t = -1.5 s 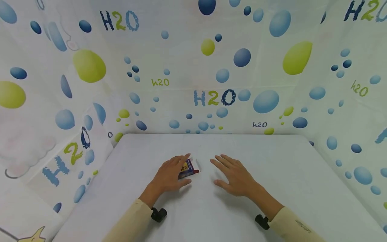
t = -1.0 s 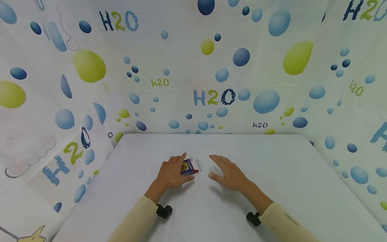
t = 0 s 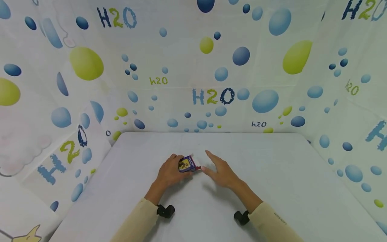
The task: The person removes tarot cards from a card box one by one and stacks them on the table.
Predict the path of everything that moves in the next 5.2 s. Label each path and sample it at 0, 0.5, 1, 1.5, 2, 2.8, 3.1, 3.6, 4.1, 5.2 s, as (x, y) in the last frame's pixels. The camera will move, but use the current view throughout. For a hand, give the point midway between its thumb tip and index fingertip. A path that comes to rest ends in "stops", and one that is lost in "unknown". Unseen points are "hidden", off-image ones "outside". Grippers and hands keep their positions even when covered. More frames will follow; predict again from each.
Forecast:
purple and yellow card box: (186, 164) (191, 167) (194, 175) (197, 181) (198, 183) (197, 181) (196, 180) (197, 178) (197, 176) (196, 175)
left hand: (184, 165) (188, 168) (193, 176) (197, 183) (197, 184) (196, 182) (197, 181) (196, 179) (197, 177) (196, 176)
right hand: (199, 159) (200, 161) (203, 169) (202, 177) (203, 179) (203, 176) (203, 175) (203, 174) (203, 169) (207, 167)

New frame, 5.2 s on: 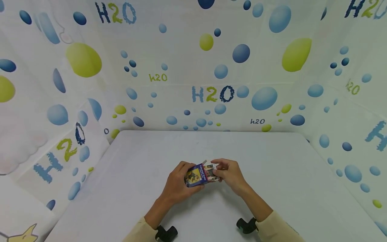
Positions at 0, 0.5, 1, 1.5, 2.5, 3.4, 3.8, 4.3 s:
right hand: (207, 167) (209, 168) (214, 168) (217, 170) (213, 171) (211, 173) stops

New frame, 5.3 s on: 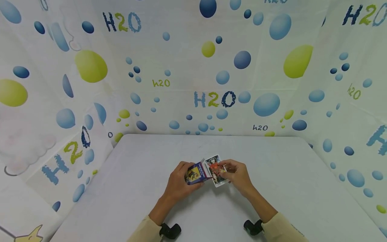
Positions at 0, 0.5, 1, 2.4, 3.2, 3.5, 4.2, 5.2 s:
red and black tarot card: (217, 170) (221, 171) (221, 174) (221, 175) (222, 182) stops
right hand: (215, 169) (217, 171) (218, 174) (216, 175) (215, 166) (208, 162) (198, 168) (199, 168)

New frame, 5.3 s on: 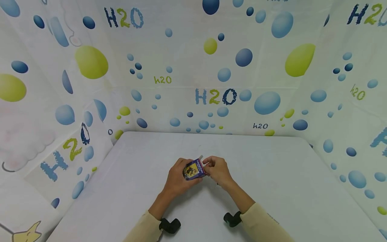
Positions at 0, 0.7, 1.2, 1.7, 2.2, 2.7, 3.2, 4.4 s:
right hand: (199, 166) (199, 164) (199, 163) (198, 163) (198, 162) (201, 162) (203, 162) (206, 162)

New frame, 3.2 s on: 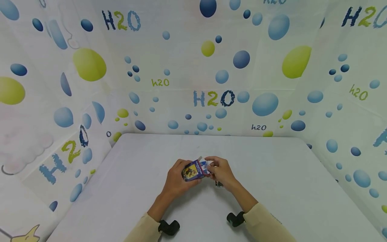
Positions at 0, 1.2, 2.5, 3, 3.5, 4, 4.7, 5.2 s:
right hand: (201, 163) (204, 163) (209, 165) (210, 166) (211, 166) (210, 169) stops

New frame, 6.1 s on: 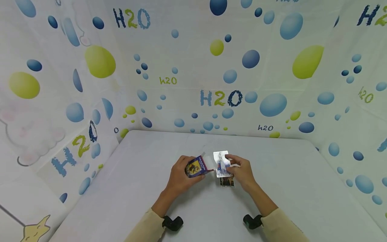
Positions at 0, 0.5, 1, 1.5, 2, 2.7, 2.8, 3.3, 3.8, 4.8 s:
blue and white tarot card: (223, 164) (226, 169) (227, 173) (227, 174) (227, 175) stops
right hand: (222, 162) (225, 166) (225, 169) (225, 170) (224, 173) (223, 174) (224, 174) (223, 174) (223, 175) (219, 164)

